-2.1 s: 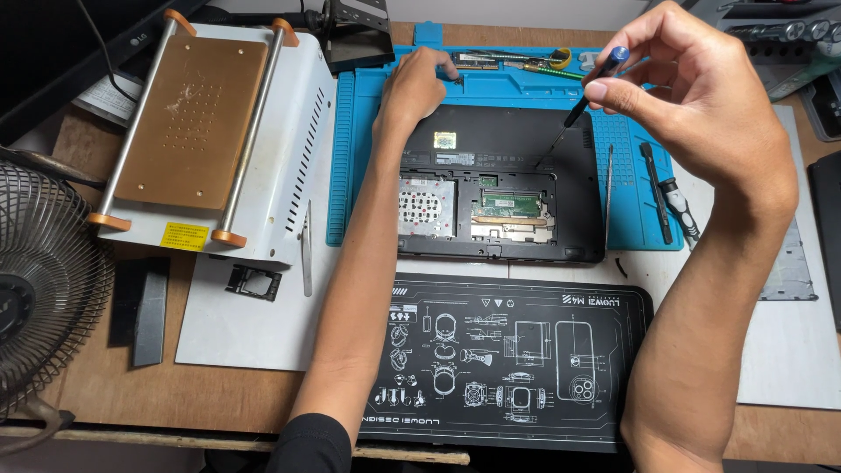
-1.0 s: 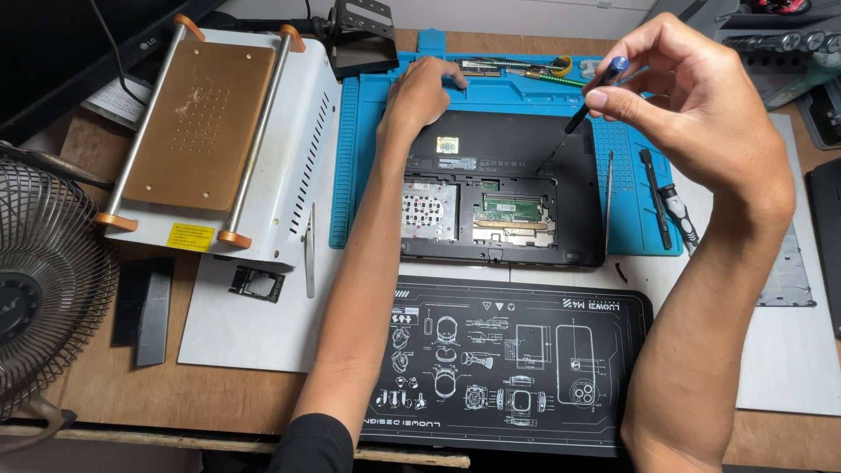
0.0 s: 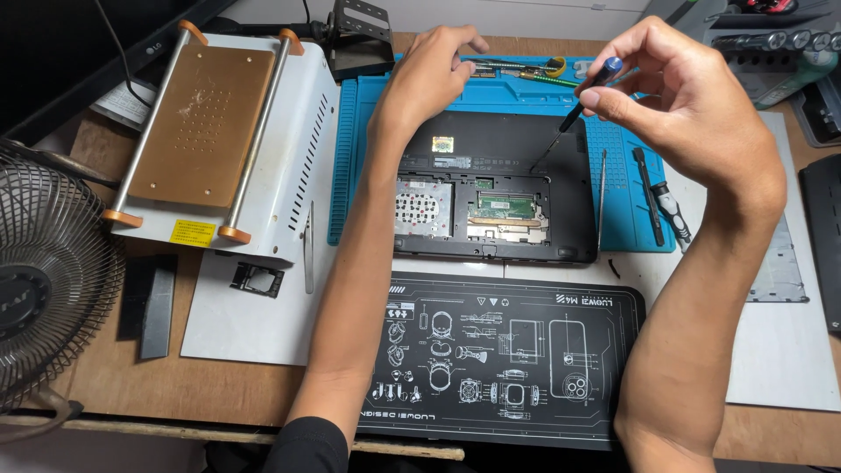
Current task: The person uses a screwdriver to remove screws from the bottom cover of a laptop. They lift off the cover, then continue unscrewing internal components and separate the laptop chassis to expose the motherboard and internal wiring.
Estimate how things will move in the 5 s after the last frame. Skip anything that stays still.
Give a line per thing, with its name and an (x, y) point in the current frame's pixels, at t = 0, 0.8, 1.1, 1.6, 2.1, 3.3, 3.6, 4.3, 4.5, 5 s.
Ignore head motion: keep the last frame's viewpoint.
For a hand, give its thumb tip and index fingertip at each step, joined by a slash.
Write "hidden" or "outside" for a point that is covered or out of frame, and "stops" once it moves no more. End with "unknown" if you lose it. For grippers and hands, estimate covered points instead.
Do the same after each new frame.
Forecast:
black screwdriver with blue cap: (574, 114) (561, 122) (557, 123) (440, 161) (367, 224) (349, 215) (342, 214) (347, 213) (347, 219) (344, 220)
left hand: (471, 62)/(485, 48) (378, 186)/(390, 175) (375, 186)/(386, 173) (358, 186)/(380, 173) (359, 185)/(381, 176) (364, 191)/(380, 183) (364, 189)/(372, 188) (356, 188)/(380, 180) (359, 186)/(380, 183) (359, 196)/(378, 186)
right hand: (584, 100)/(600, 75) (567, 113)/(594, 92) (563, 111)/(589, 92) (457, 155)/(463, 128) (373, 226)/(369, 210) (359, 207)/(366, 198) (340, 236)/(346, 208) (340, 234)/(353, 206) (355, 211)/(355, 193) (352, 217)/(347, 198)

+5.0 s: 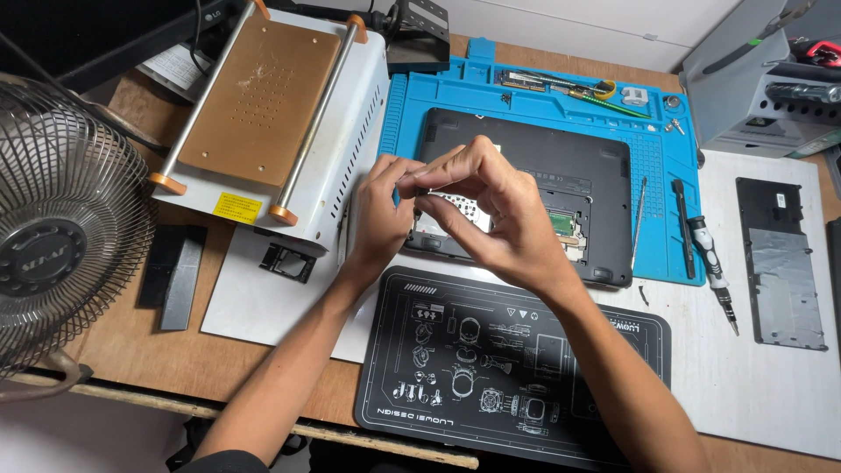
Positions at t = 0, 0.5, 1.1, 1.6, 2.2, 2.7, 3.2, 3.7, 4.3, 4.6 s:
black screwdriver with blue cap: (417, 206) (423, 199) (426, 195) (427, 194) (423, 188) (440, 180) (480, 141) (479, 145) (610, 120) (625, 123)
left hand: (406, 186)/(427, 178) (407, 196)/(430, 180) (400, 184)/(420, 186) (405, 185)/(424, 184) (405, 184)/(422, 188) (407, 175)/(420, 183) (426, 180)/(434, 168) stops
right hand: (424, 204)/(425, 184) (426, 209)/(429, 191) (418, 213)/(433, 188) (434, 205)/(438, 179) (420, 206)/(432, 164) (437, 193)/(432, 155) (483, 146)/(494, 121) (483, 148)/(494, 123) (622, 101)/(640, 85) (641, 102)/(659, 84)

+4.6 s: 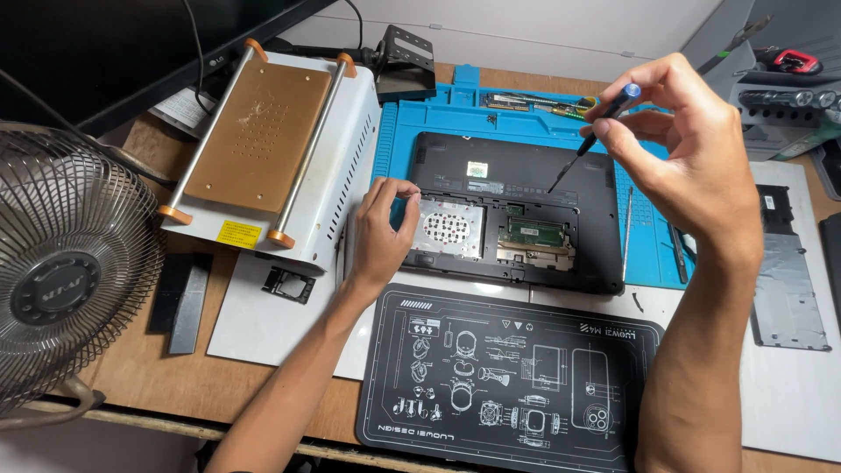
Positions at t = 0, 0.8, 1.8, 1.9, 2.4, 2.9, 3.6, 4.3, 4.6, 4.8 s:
black screwdriver with blue cap: (589, 142) (581, 146) (625, 154) (625, 153) (622, 158) (621, 160) (633, 156) (625, 154) stops
left hand: (413, 198)/(416, 197) (414, 197)/(418, 198) (417, 197)/(420, 196) (417, 196)/(420, 195) (417, 194)/(418, 194) (421, 194)/(422, 195) (457, 112)/(462, 120) (460, 133)/(461, 129) (447, 163)/(454, 136) (446, 172)/(451, 147)
right hand: (601, 123)/(614, 106) (591, 125)/(616, 109) (636, 135)/(661, 116) (635, 135)/(655, 116) (637, 148)/(656, 124) (634, 147)/(655, 123) (635, 146)/(659, 127) (634, 140)/(657, 121) stops

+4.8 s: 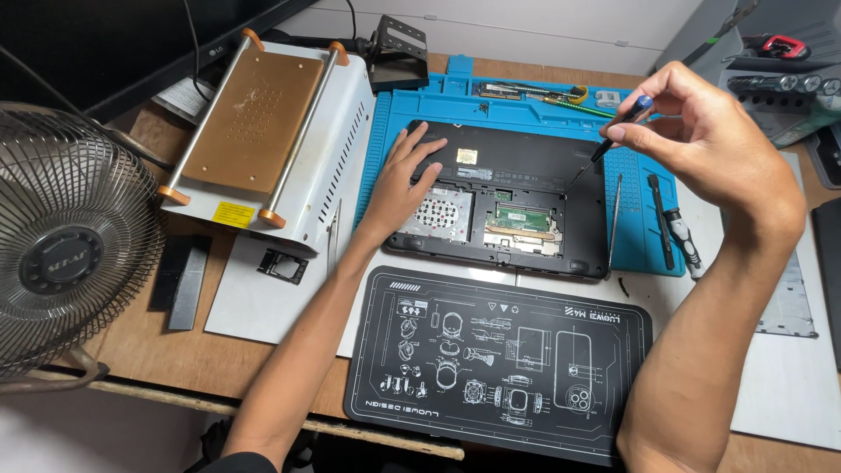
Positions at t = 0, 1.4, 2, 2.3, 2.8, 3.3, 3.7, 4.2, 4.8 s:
black screwdriver with blue cap: (603, 148) (614, 112) (595, 87) (614, 66) (459, 287) (444, 297) (443, 300) (446, 301) (462, 307)
right hand: (616, 135)/(637, 113) (623, 107)/(615, 111) (630, 106)/(603, 68) (625, 80)/(615, 68) (480, 289)/(474, 288) (463, 300)/(465, 301) (463, 301)/(463, 299) (461, 304)/(462, 300) (492, 265)/(491, 250)

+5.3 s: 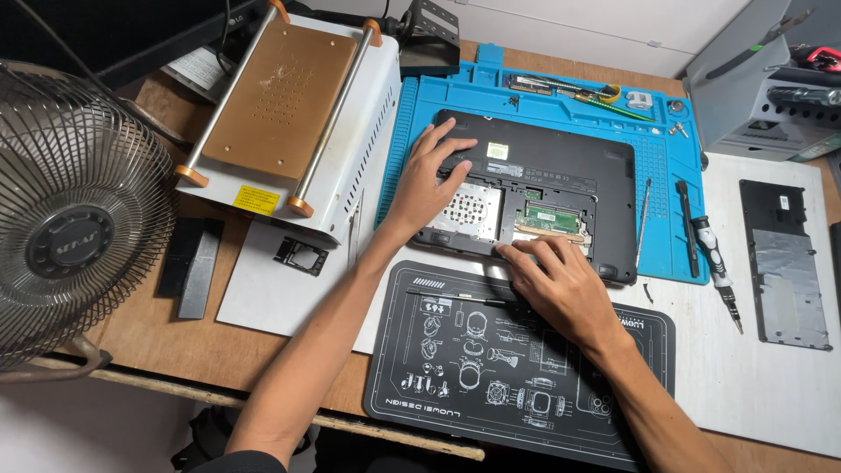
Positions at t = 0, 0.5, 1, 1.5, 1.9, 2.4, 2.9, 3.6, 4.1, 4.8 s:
black laptop: (527, 193) (531, 192) (542, 187) (540, 186) (536, 178) (572, 150) (567, 173) (533, 235) (531, 167) (551, 165)
left hand: (467, 164)/(476, 143) (449, 142)/(459, 125) (439, 143)/(423, 126) (464, 165)/(461, 154) (459, 161)/(457, 142) (453, 160)/(449, 138) (450, 135)/(469, 135) (478, 195)/(486, 187) (475, 173)/(482, 161) (431, 126)/(432, 125)
right hand: (518, 264)/(503, 252) (526, 262)/(516, 254) (540, 256)/(533, 249) (537, 254)/(532, 253) (516, 281)/(508, 284) (563, 245)/(554, 238) (607, 220)/(590, 221) (640, 205)/(594, 189) (669, 203)/(609, 168) (629, 204)/(626, 197)

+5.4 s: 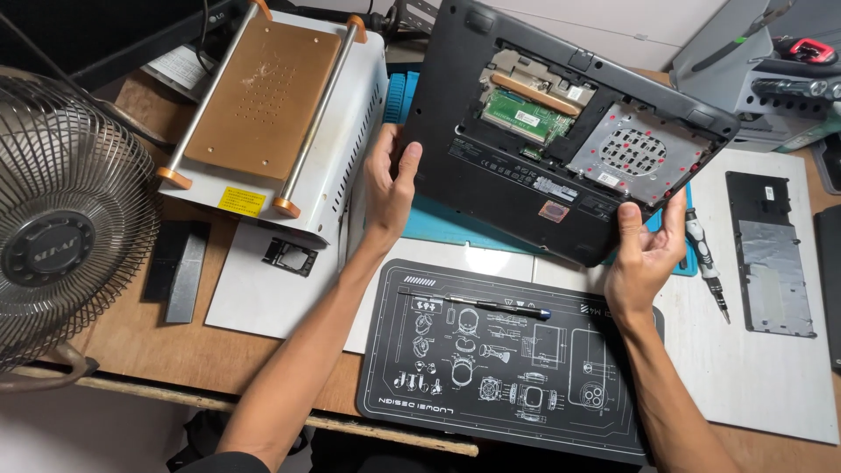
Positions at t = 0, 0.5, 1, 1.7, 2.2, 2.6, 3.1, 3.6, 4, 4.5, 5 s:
black laptop: (559, 138) (567, 145) (560, 149) (554, 156) (556, 157) (552, 144) (542, 154) (551, 158) (551, 158) (550, 151) (551, 146)
left hand: (412, 143)/(420, 138) (411, 157)/(410, 143) (411, 163)/(406, 134) (409, 163)/(406, 137) (418, 160)/(411, 140) (415, 150)/(412, 126) (409, 166)/(403, 153) (419, 158)/(406, 142) (420, 158)/(407, 142) (422, 153)/(409, 137) (424, 154)/(411, 136)
right hand: (631, 199)/(679, 170) (637, 202)/(691, 176) (636, 202)/(693, 176) (631, 202)/(691, 175) (647, 195)/(755, 174) (692, 147)/(730, 94) (639, 142)/(669, 77) (662, 158)/(685, 123) (700, 161)/(717, 133) (661, 164)/(727, 114) (666, 140)/(722, 105)

